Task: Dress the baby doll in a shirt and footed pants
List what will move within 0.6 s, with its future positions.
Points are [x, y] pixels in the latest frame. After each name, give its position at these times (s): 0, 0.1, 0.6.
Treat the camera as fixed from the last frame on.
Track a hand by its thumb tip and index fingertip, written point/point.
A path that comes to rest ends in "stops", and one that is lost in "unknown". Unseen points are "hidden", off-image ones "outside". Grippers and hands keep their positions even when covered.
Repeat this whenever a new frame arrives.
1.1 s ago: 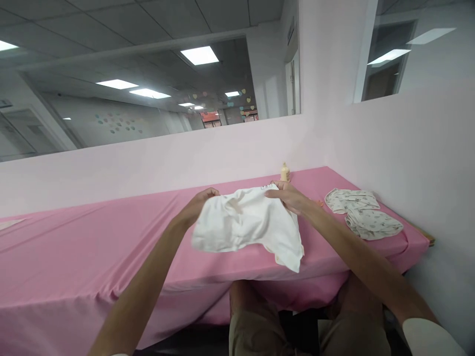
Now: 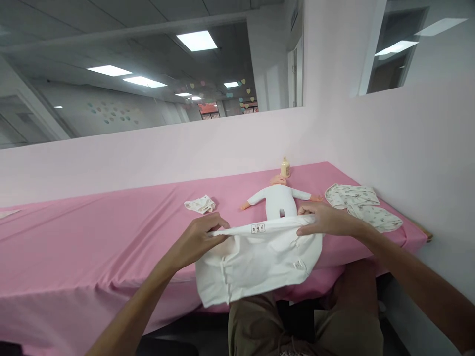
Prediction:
white patterned baby shirt: [258, 260] [255, 278] [248, 247]
left hand: [227, 232]/[226, 236] [226, 248]/[211, 257] [214, 207]/[207, 212]
right hand: [298, 232]/[303, 224] [301, 241]/[303, 232] [274, 192]/[276, 197]

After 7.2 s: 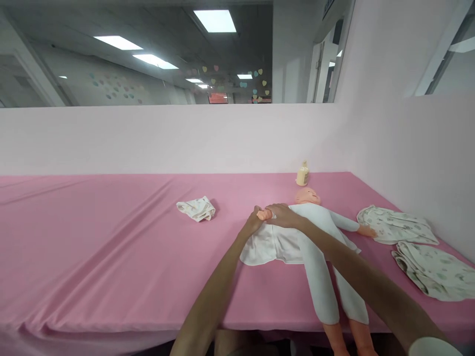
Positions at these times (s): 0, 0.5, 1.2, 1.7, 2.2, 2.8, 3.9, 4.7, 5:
white patterned baby shirt: hidden [275, 244] [273, 245] [271, 238] [276, 248] [280, 226] [334, 236] [333, 242] [329, 246]
baby doll: [316, 225] [317, 226] [315, 226] [317, 226] [319, 230] [322, 234] [344, 229] stops

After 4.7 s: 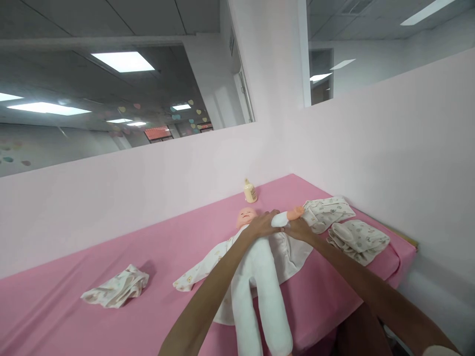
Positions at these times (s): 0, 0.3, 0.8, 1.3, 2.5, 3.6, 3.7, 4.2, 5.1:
white patterned baby shirt: [286, 254] [285, 259] [285, 254] [286, 248] [282, 244] [265, 251] [265, 250] [258, 269] [260, 259]
left hand: [281, 231]/[279, 218] [279, 232]/[282, 221] [295, 222]/[292, 219] [292, 231]/[286, 230] [277, 235]/[275, 231] [230, 282]/[231, 290] [226, 278]/[223, 289] [243, 252]/[242, 260] [238, 230]/[241, 231]

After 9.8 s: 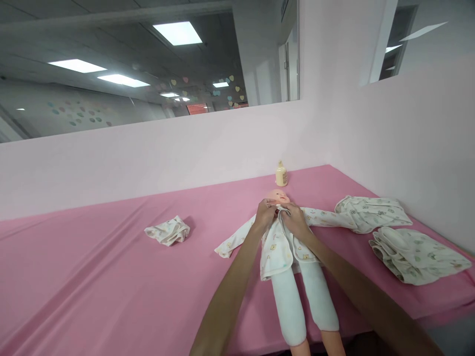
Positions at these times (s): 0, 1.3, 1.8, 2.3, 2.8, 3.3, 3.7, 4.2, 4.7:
left hand: [278, 209]/[276, 202] [272, 216]/[274, 217] [279, 216]/[281, 217] [278, 218]/[280, 222] [277, 221]/[279, 222] [278, 217]/[277, 214] [278, 216]/[276, 213] stops
right hand: [284, 211]/[278, 206] [290, 216]/[287, 218] [287, 215]/[283, 218] [288, 217]/[283, 217] [285, 220]/[278, 221] [286, 221]/[278, 223] [286, 222]/[277, 226] [287, 222]/[277, 221] [285, 222]/[277, 217]

